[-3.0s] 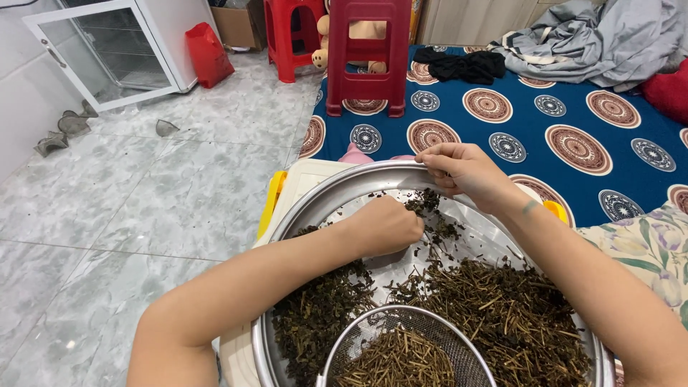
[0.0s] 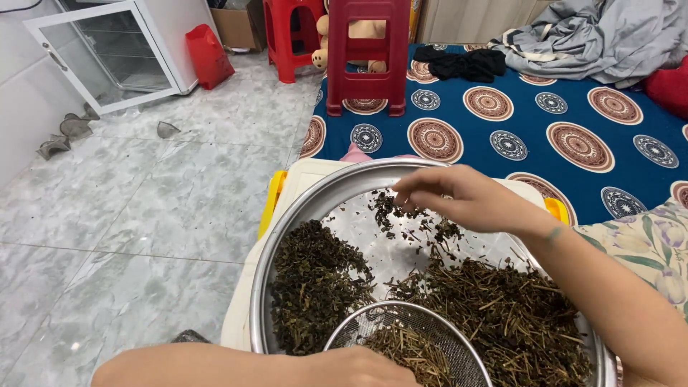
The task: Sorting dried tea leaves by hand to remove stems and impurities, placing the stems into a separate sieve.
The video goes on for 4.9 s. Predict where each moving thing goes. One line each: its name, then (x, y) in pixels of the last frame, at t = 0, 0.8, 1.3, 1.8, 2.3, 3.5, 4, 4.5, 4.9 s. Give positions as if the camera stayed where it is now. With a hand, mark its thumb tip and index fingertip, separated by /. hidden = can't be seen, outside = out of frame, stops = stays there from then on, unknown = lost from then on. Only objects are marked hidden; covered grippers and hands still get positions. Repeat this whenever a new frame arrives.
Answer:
left hand: outside (371, 189)/(378, 186) (385, 191)/(386, 187) (384, 192)/(382, 182) (394, 184)/(385, 178) (397, 176)/(391, 188) (395, 175)/(389, 186) (394, 181)/(395, 179) (392, 181)/(393, 180)
right hand: (412, 201)/(392, 195) (405, 195)/(390, 194) (412, 193)/(398, 191) (411, 195)/(398, 191) (402, 192)/(403, 186) (434, 194)/(438, 195) (425, 196)/(429, 195) (414, 188)/(425, 190) (424, 198)/(421, 198)

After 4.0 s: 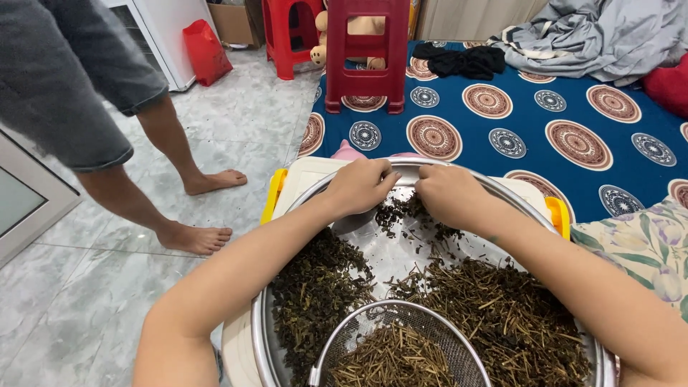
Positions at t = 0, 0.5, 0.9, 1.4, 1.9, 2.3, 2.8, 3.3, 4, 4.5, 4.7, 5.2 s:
left hand: (395, 174)/(388, 185) (393, 180)/(394, 177) (391, 180)/(392, 178) (391, 184)/(393, 180) (400, 191)/(403, 191) (394, 193)/(398, 194) (392, 185)/(391, 179) (392, 187)/(391, 187) (375, 168)/(373, 174) (381, 169)/(388, 185) (386, 177)/(387, 189) (380, 193)/(381, 191)
right hand: (424, 194)/(428, 193) (413, 187)/(425, 189) (423, 197)/(421, 197) (407, 189)/(416, 183) (417, 173)/(407, 164) (424, 164)/(413, 160) (424, 163)/(417, 171) (414, 172)/(409, 177) (407, 197)/(406, 197) (396, 202)/(397, 203) (396, 196)/(400, 197) (419, 197)/(413, 195)

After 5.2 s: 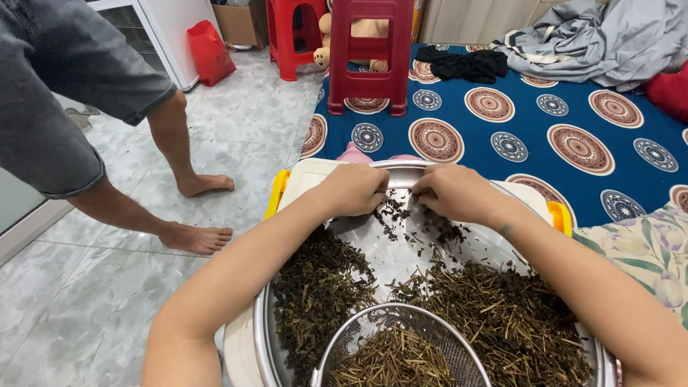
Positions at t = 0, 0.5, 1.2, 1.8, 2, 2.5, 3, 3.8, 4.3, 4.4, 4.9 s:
left hand: (383, 196)/(384, 193) (384, 189)/(390, 187) (383, 198)/(381, 198) (389, 195)/(382, 185) (385, 198)/(382, 193) (388, 200)/(381, 196) (386, 197)/(379, 190) (388, 203)/(388, 197) (389, 193)/(391, 189) (388, 194)/(391, 190) (404, 208)/(404, 199)
right hand: (422, 200)/(416, 198) (401, 205)/(402, 201) (409, 198)/(406, 197) (409, 192)/(410, 189) (421, 169)/(410, 169) (415, 183)/(407, 185) (406, 196)/(411, 196) (426, 160)/(414, 160) (418, 226)/(413, 228) (417, 232)/(414, 234) (420, 184)/(427, 192)

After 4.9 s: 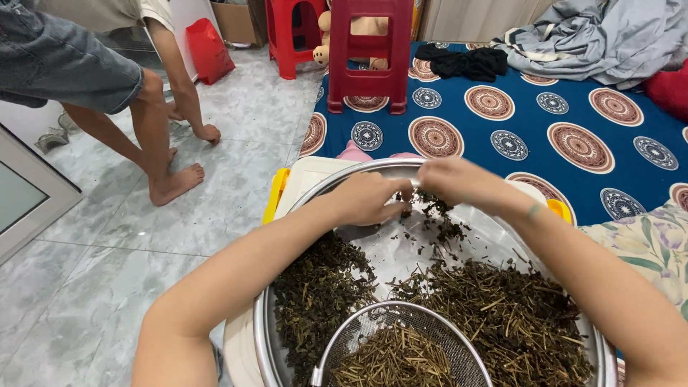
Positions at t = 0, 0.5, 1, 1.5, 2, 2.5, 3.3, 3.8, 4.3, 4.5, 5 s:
small clump of dark tea leaves: (428, 206) (428, 206) (428, 206) (379, 201) (354, 210) (333, 229) hidden hidden hidden hidden hidden
left hand: (404, 206)/(404, 197) (385, 179)/(385, 173) (374, 181)/(373, 177) (373, 165)/(371, 159) stops
right hand: (420, 181)/(427, 190) (438, 165)/(433, 169) (443, 193)/(466, 208) (406, 175)/(423, 191) (371, 202)/(380, 204) (405, 204)/(413, 205) (367, 203)/(374, 208) (373, 240)/(387, 239) (351, 241)/(358, 239) (347, 258)/(363, 257) outside/(359, 341)

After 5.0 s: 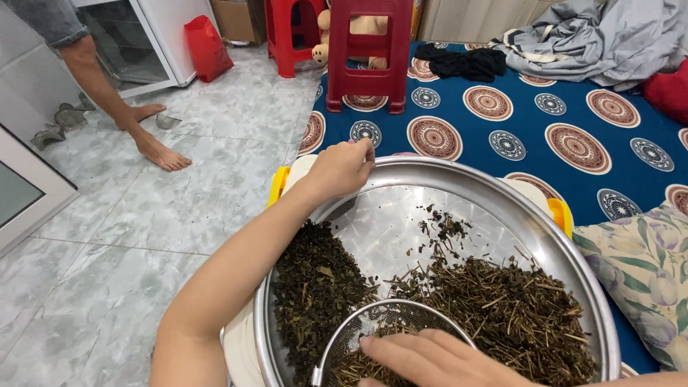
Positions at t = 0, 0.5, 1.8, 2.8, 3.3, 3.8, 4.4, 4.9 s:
handful of dried tea leaves with stems: hidden hidden (416, 207) (429, 206) stops
left hand: (370, 164)/(370, 162) (403, 255)/(420, 259) (395, 174)/(403, 159) (414, 212)/(414, 199) (413, 208)/(417, 186) (416, 195)/(415, 184) (409, 196)/(418, 181) (407, 181)/(412, 179)
right hand: outside/(359, 339) (513, 310)/(496, 273) (401, 191)/(406, 180) (429, 218)/(433, 213) (425, 207)/(426, 206) (432, 188)/(430, 186) (441, 174)/(431, 179) (440, 165)/(434, 174)

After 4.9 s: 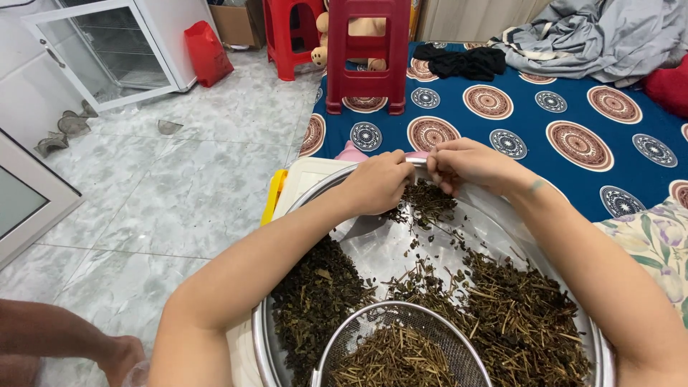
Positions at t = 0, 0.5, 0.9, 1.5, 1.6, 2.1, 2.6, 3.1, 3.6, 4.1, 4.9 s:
left hand: (404, 182)/(409, 179) (398, 176)/(407, 174) (396, 169)/(403, 169) (400, 168)/(405, 169) (406, 169)/(403, 174) (400, 195)/(393, 194) (399, 161)/(390, 173) (396, 162)/(380, 164) (406, 153)/(388, 165) (401, 200)/(392, 197) (401, 184)/(397, 188)
right hand: (436, 165)/(431, 174) (414, 189)/(418, 191) (412, 196)/(413, 192) (435, 143)/(435, 153) (441, 139)/(438, 148) (419, 150)/(418, 164) (407, 196)/(404, 191) (412, 190)/(412, 188) (411, 185)/(412, 183) (423, 183)/(421, 180) (417, 190)/(418, 180)

